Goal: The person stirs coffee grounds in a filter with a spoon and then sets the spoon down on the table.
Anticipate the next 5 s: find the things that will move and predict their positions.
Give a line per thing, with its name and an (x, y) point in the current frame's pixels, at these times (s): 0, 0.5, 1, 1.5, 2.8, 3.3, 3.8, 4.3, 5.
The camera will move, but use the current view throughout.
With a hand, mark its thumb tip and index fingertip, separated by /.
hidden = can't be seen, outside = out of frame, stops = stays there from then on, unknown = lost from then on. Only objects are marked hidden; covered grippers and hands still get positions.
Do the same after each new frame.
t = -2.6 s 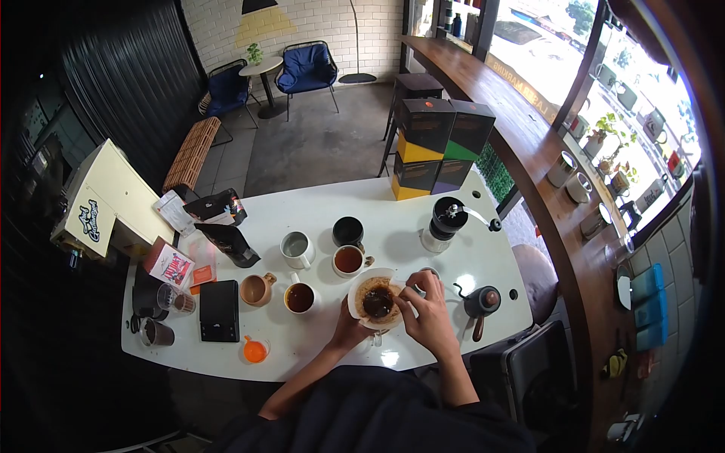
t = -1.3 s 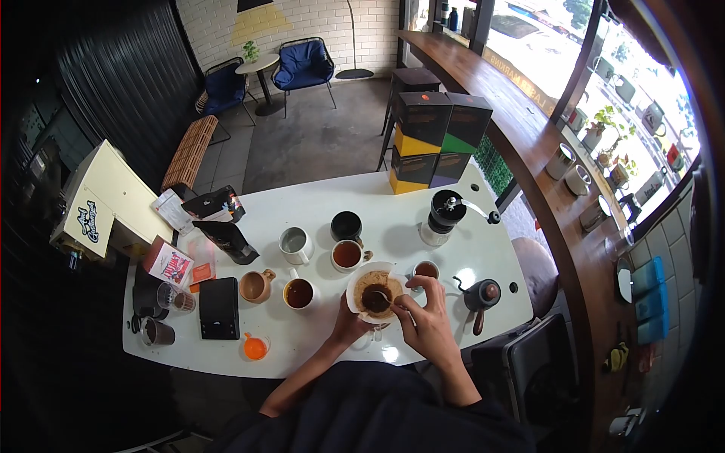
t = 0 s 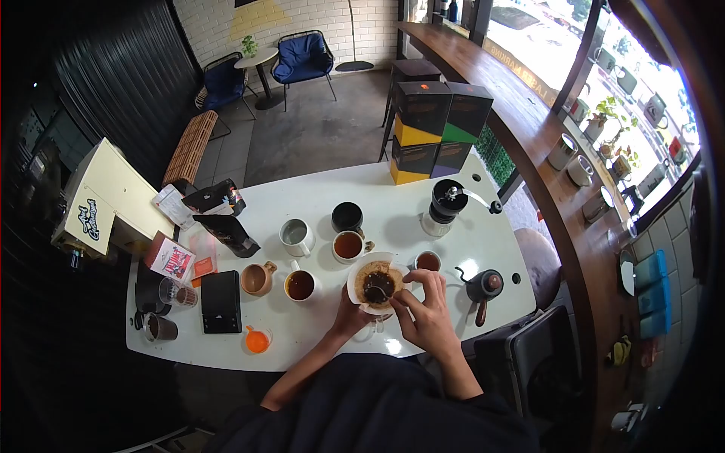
left hand: (391, 309)/(380, 278) (393, 311)/(380, 277) (390, 309)/(379, 278) (391, 308)/(379, 278) (391, 309)/(378, 278) (392, 309)/(380, 276) (390, 310)/(379, 278) (393, 311)/(380, 278) (380, 296)/(380, 271)

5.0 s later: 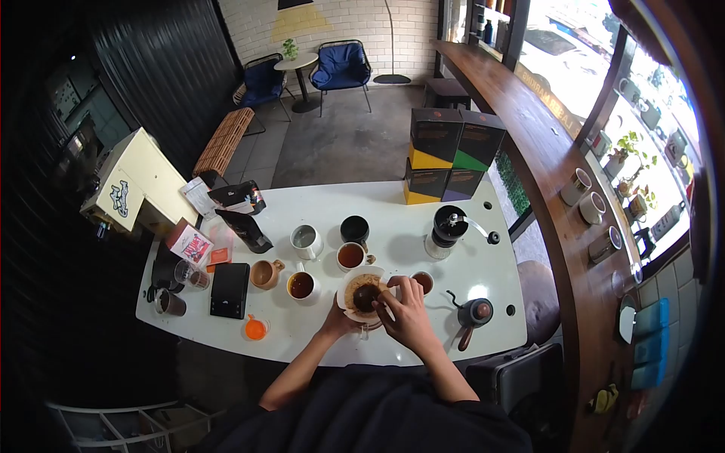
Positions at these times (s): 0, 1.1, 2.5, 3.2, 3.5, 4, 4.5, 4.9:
left hand: (367, 306)/(371, 283) (377, 317)/(368, 286) stops

